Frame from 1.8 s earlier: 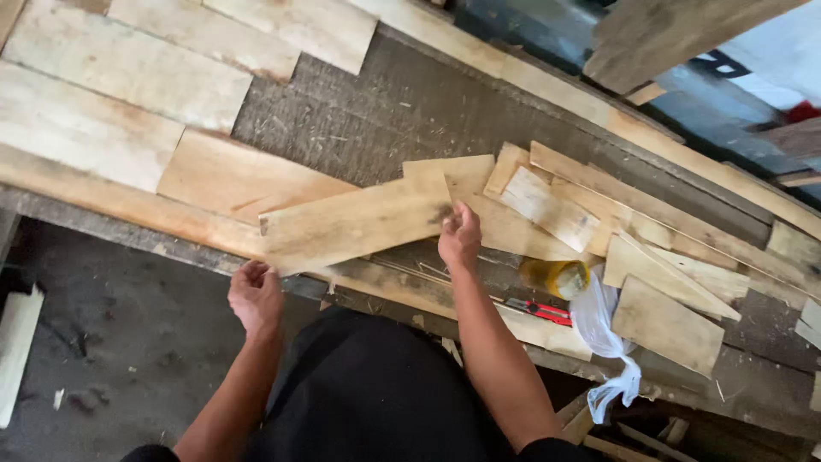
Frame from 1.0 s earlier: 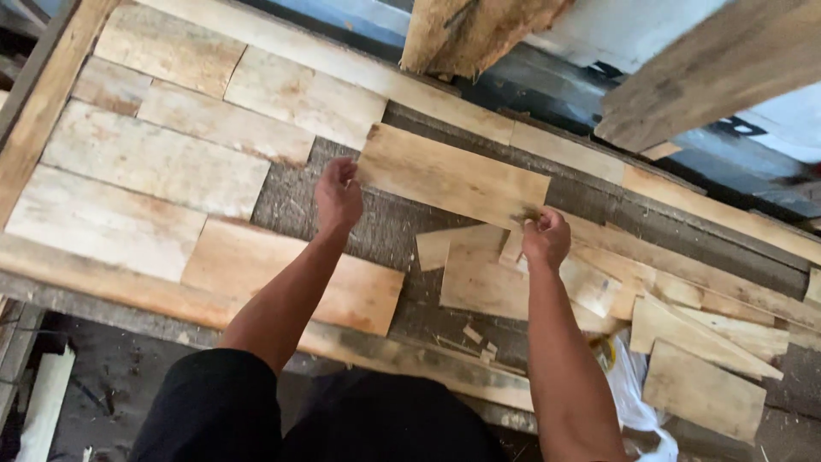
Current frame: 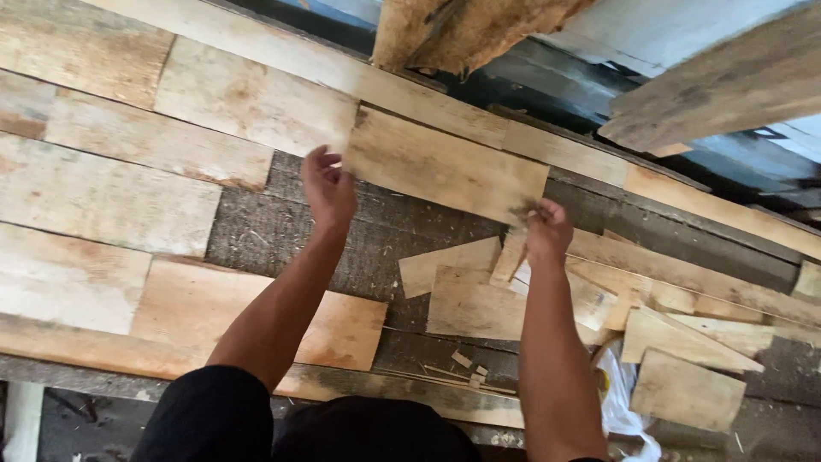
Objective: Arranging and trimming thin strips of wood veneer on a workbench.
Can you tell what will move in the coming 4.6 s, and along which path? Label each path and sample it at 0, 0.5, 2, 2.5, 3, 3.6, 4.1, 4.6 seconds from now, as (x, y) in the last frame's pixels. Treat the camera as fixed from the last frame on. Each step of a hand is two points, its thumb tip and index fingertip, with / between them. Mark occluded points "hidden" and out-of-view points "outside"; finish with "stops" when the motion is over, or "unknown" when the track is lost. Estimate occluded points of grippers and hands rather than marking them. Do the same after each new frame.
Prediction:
wide veneer piece with dark stain: (445, 166) (410, 183) (452, 168) (448, 165) (448, 166) (447, 166) (447, 170) (437, 168)
left hand: (349, 166)/(328, 147) (386, 232)/(400, 236) (338, 165)/(353, 150) (347, 171)/(356, 162) (347, 167)/(357, 159) (348, 166)/(357, 161) (336, 164)/(352, 149) (322, 168)/(347, 142)
right hand: (530, 212)/(538, 201) (470, 267)/(491, 251) (536, 191)/(540, 186) (527, 193)/(536, 191) (523, 197)/(533, 189) (522, 199)/(534, 187) (526, 198)/(537, 185) (514, 256)/(523, 239)

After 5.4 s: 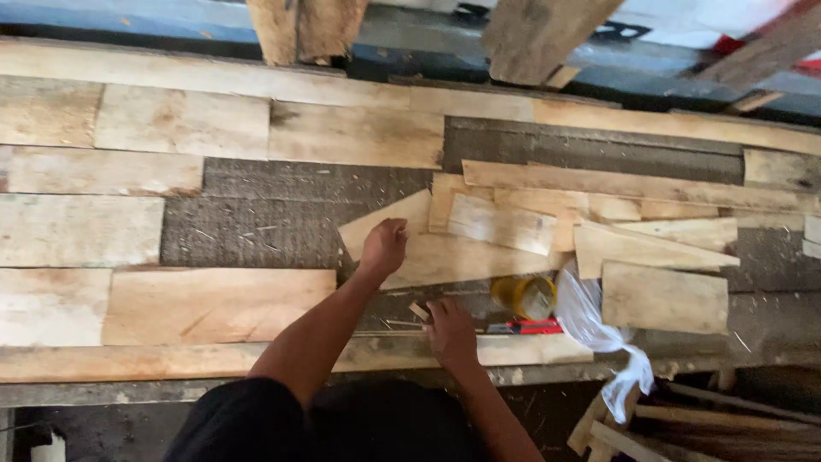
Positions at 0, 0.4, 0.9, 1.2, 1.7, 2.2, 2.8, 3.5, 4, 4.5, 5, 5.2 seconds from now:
red utility knife: (526, 327) (526, 327) (526, 327) (526, 327) (526, 327) (526, 327) (526, 327) (526, 327) (518, 323) (523, 346) (449, 333) (451, 297)
long narrow veneer strip: (629, 190) (629, 190) (629, 190) (625, 184) (622, 176) (651, 187) (627, 202) stops
small whitish veneer piece: (500, 225) (500, 225) (525, 252) stops
tan rectangular veneer piece: (503, 198) (503, 198) (532, 215) stops
left hand: (402, 233)/(404, 221) (429, 217)/(427, 211) (446, 218)/(443, 219) (460, 169)/(464, 159) (464, 163)/(464, 157) (489, 198)/(485, 196) (379, 259)/(378, 253) (355, 304)/(354, 299) (345, 332)/(345, 323) (340, 307)/(340, 301) (402, 188)/(403, 172) (413, 170)/(411, 144)
right hand: (428, 329)/(432, 305) (456, 357)/(462, 338) (465, 358)/(468, 336) (463, 355)/(467, 335) (475, 347)/(480, 331) (521, 334)/(531, 318) (502, 355)/(501, 347) (473, 335)/(470, 327) (538, 328)/(534, 316) (542, 356)/(536, 342) (452, 346)/(449, 325) (447, 300)/(443, 283)

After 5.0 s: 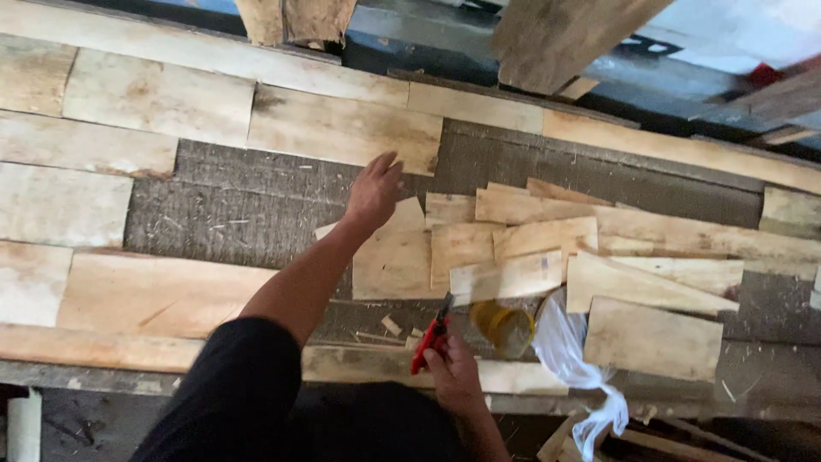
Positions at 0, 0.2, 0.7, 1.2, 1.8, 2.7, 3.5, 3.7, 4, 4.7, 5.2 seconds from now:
red utility knife: (431, 338) (436, 301) (445, 191) (439, 156) (438, 157) (438, 171) (436, 192) (437, 196) (435, 201) (443, 181) (439, 161)
left hand: (399, 181)/(402, 164) (414, 162)/(415, 133) (414, 161)/(418, 124) (421, 161)/(417, 126) (425, 161)/(420, 128) (421, 168)/(421, 134) (422, 170)/(420, 136) (427, 179)/(420, 134) stops
right hand: (429, 355)/(429, 333) (430, 310)/(428, 290) (441, 202)/(457, 173) (433, 172)/(444, 139) (434, 175)/(445, 139) (437, 185)/(442, 153) (436, 208)/(443, 174) (437, 215)/(443, 179) (435, 222)/(442, 184) (438, 194)/(448, 161) (435, 176)/(444, 143)

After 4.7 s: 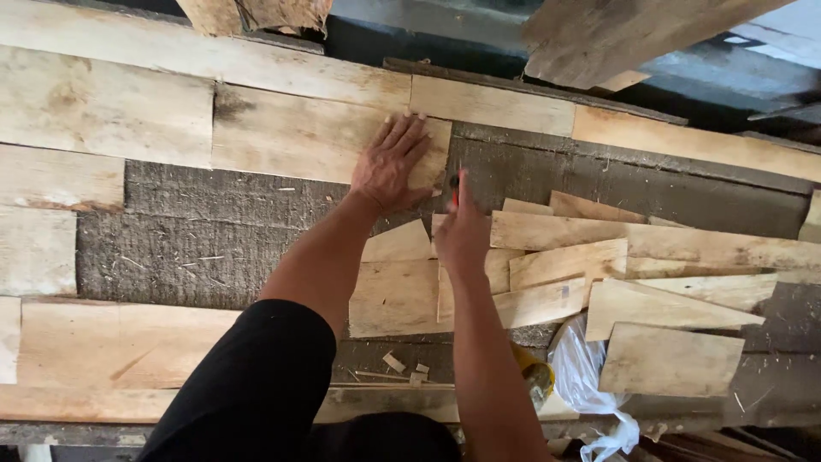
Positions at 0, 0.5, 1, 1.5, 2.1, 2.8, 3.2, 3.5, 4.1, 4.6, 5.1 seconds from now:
red utility knife: (455, 187) (450, 157) (449, 152) (448, 160) (449, 174) (445, 206) (446, 221) (450, 162) (447, 155) (448, 150) (448, 173)
right hand: (451, 214)/(464, 173) (446, 184)/(459, 145) (451, 166)/(459, 130) (451, 182)/(458, 149) (449, 194)/(454, 159) (446, 236)/(451, 193) (449, 250)/(455, 209) (447, 182)/(461, 148) (446, 175)/(456, 139) (441, 180)/(456, 134) (434, 210)/(452, 158)

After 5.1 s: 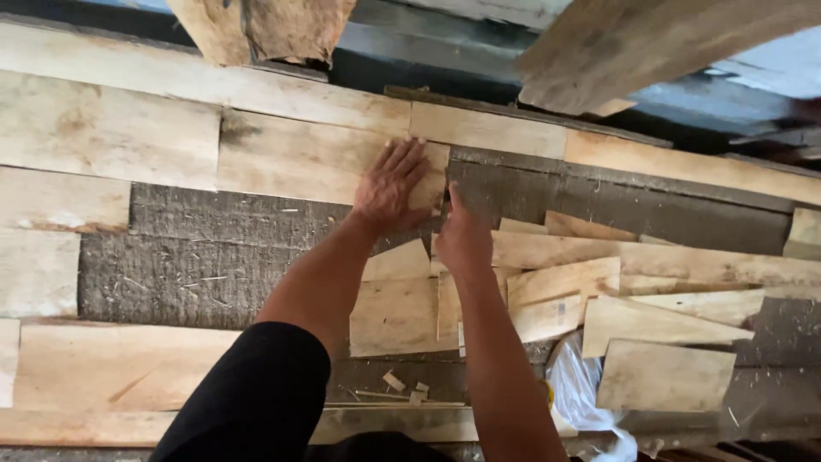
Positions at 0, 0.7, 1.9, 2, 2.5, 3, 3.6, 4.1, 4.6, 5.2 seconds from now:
red utility knife: (450, 195) (452, 242) (449, 172) (448, 174) (447, 217) (455, 185) (447, 173) (447, 179) (458, 205) (445, 177)
right hand: (437, 230)/(454, 181) (458, 268)/(455, 227) (450, 191)/(455, 156) (449, 201)/(456, 158) (449, 250)/(451, 204) (453, 203)/(463, 169) (445, 195)/(457, 159) (446, 208)/(452, 166) (456, 232)/(459, 194) (444, 200)/(453, 159)

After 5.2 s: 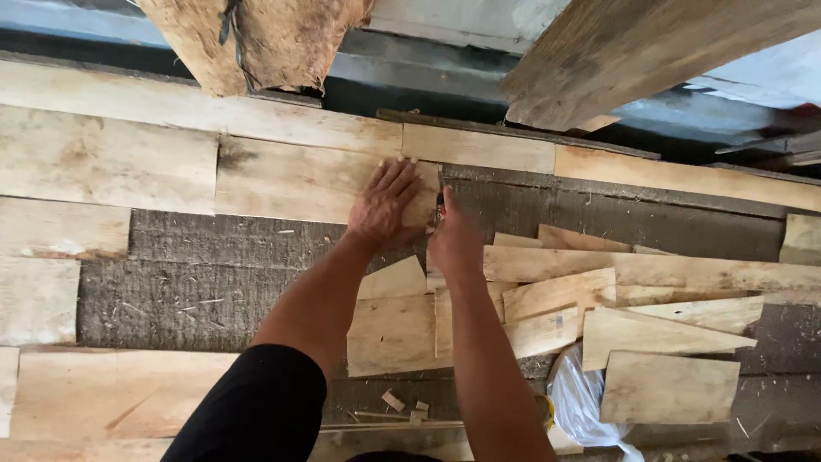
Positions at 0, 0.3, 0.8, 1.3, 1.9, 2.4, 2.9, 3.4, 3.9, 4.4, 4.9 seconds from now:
red utility knife: (441, 201) (440, 222) (463, 217) (438, 235) (440, 295) (417, 352) stops
tiny wood sliver: hidden (438, 182) (454, 188) (454, 188) (454, 188) (454, 188) (442, 170) (441, 166) (443, 176) hidden hidden
left hand: (428, 228)/(419, 174) (430, 232)/(418, 176) (424, 230)/(417, 176) (422, 230)/(418, 175) (423, 228)/(417, 174) (415, 211)/(418, 175) stops
right hand: (443, 223)/(449, 184) (442, 260)/(448, 210) (461, 236)/(469, 204) (440, 257)/(444, 219) (454, 306)/(460, 299) (460, 206)/(464, 200) (450, 177)/(453, 177) (439, 173)/(442, 163) (449, 185)/(451, 180) (461, 222)/(442, 184) (454, 214)/(442, 177)

